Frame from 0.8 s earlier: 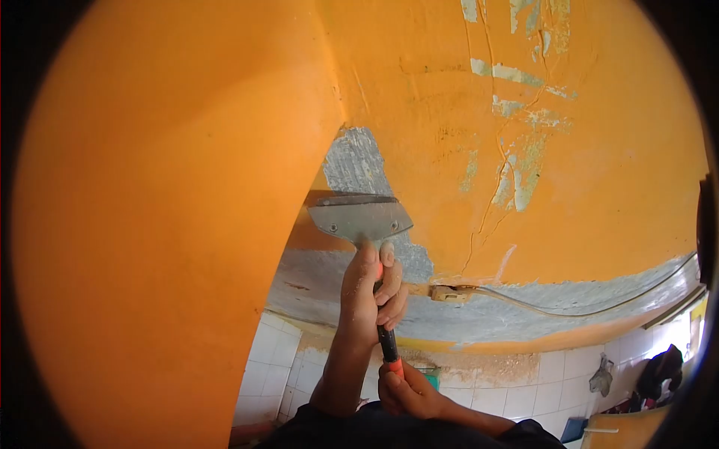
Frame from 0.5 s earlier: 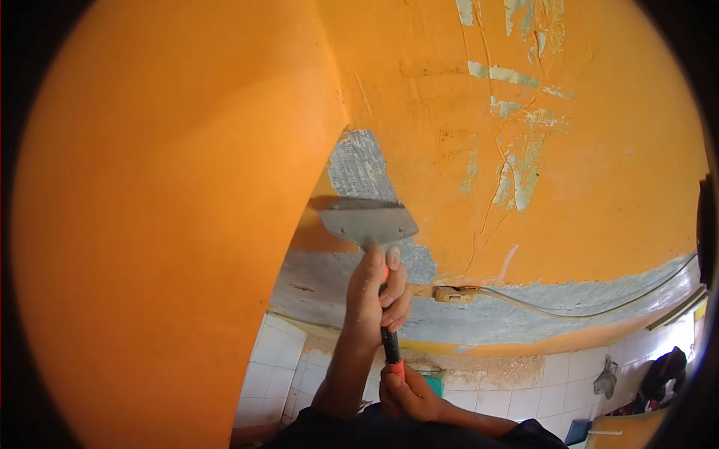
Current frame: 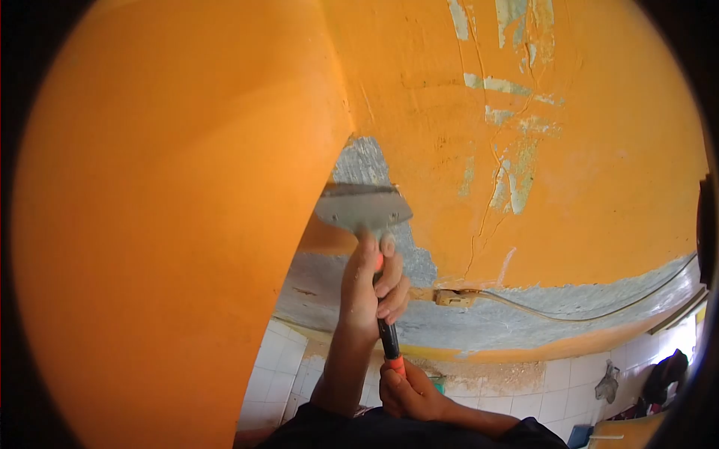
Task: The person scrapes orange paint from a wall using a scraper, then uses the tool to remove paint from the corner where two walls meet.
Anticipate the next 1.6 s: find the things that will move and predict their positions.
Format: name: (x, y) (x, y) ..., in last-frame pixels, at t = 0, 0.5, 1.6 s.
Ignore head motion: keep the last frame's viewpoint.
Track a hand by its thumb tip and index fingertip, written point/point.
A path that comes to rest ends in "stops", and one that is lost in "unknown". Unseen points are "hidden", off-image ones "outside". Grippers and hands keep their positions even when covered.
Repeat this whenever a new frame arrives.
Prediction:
wide metal paint scraper with black and orange handle: (375, 254) (371, 243) (364, 233)
left hand: (361, 235)/(387, 254) (350, 222)/(383, 242) (341, 210)/(378, 230)

